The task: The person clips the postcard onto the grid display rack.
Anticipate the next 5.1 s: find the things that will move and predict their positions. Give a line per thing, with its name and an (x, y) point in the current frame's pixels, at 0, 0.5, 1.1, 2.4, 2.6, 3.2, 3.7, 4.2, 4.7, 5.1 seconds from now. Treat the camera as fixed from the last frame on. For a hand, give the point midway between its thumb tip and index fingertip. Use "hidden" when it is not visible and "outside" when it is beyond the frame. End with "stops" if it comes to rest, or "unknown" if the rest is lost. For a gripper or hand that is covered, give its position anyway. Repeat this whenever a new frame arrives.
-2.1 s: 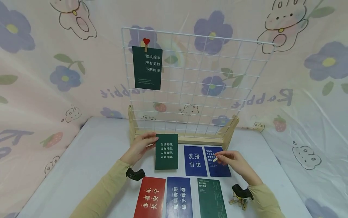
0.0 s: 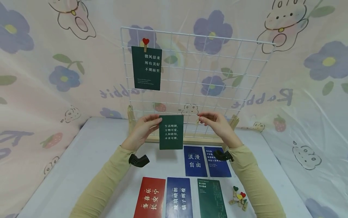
green postcard with four lines of white text: (171, 133) (175, 125) (178, 117) (177, 102) (178, 98) (176, 85) (176, 79) (176, 75) stops
wooden clip with red heart: (200, 121) (199, 115) (199, 108) (197, 96) (195, 93) (191, 69) (192, 58) (191, 54) (191, 51) (188, 49)
left hand: (161, 119) (165, 111) (168, 102) (167, 85) (168, 81) (165, 67) (164, 60) (166, 56) (168, 55) (168, 53)
right hand: (201, 117) (202, 111) (201, 103) (201, 92) (198, 87) (195, 63) (196, 52) (197, 48) (195, 45) (193, 42)

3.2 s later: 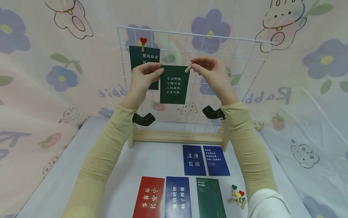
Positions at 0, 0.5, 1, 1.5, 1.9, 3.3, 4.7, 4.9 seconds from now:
green postcard with four lines of white text: (175, 85) (174, 79) (174, 75) (177, 74) (177, 73) stops
wooden clip with red heart: (189, 68) (189, 57) (189, 54) (188, 50) (185, 49) (181, 47) (179, 47) (177, 48)
left hand: (163, 66) (162, 60) (164, 56) (166, 54) (166, 53) (164, 52) stops
right hand: (193, 63) (194, 52) (195, 48) (193, 44) (191, 41) (186, 40) (183, 40) (181, 41)

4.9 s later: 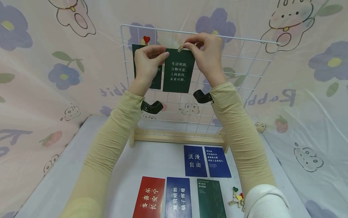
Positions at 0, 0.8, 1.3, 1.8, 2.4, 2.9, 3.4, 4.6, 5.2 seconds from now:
left hand: (169, 49) (167, 48) (167, 48) (167, 48) (165, 51) (163, 55) (161, 68) (167, 120) (174, 137)
right hand: (185, 40) (184, 40) (181, 39) (180, 38) (190, 46) (192, 61) (198, 70) (210, 109) (218, 127)

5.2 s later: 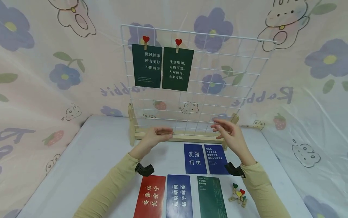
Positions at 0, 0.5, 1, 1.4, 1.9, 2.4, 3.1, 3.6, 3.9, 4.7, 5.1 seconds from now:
left hand: (173, 134) (176, 140) (179, 145) (181, 146) (183, 146) (185, 146) (186, 146) (186, 146) (186, 147) (186, 148) (186, 144)
right hand: (217, 124) (223, 137) (225, 153) (229, 162) (232, 170) (232, 171) (232, 172) (232, 173) (235, 174) (235, 175) (236, 177)

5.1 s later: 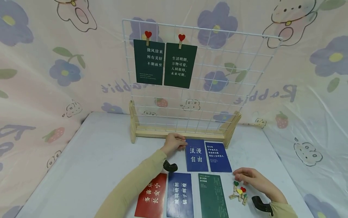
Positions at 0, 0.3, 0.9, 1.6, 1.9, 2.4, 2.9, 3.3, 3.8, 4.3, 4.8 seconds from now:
blue postcard with four large white characters: (196, 155) (196, 153) (194, 151) (190, 143) (191, 141) (193, 140) (192, 142) (191, 140) (189, 139) (191, 140) (192, 137)
wooden clip with green heart: (235, 187) (235, 187) (235, 187) (235, 187) (235, 187) (235, 186) (233, 182) (232, 175) (230, 165) (227, 154) (223, 146)
left hand: (187, 142) (188, 141) (186, 139) (182, 131) (182, 129) (183, 128) (183, 129) (181, 128) (181, 127) (182, 126) (183, 123)
right hand: (237, 176) (236, 178) (236, 181) (236, 182) (236, 183) (236, 185) (238, 182) (237, 175) (235, 165) (231, 152) (227, 141)

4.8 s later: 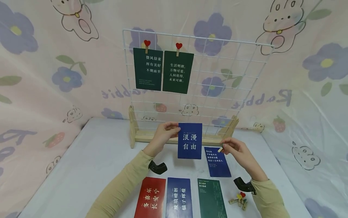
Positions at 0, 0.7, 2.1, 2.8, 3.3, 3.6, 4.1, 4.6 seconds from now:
blue postcard with four large white characters: (190, 141) (193, 131) (201, 97) (203, 87) (205, 80) (205, 79) (206, 76) (206, 76)
wooden clip with green heart: (221, 149) (213, 134) (208, 96) (209, 85) (212, 71) (214, 63) (216, 54) (214, 53)
left hand: (181, 127) (184, 117) (193, 84) (195, 74) (197, 66) (198, 62) (197, 60) (198, 59)
right hand: (224, 145) (216, 130) (215, 94) (214, 80) (217, 66) (220, 56) (222, 48) (219, 46)

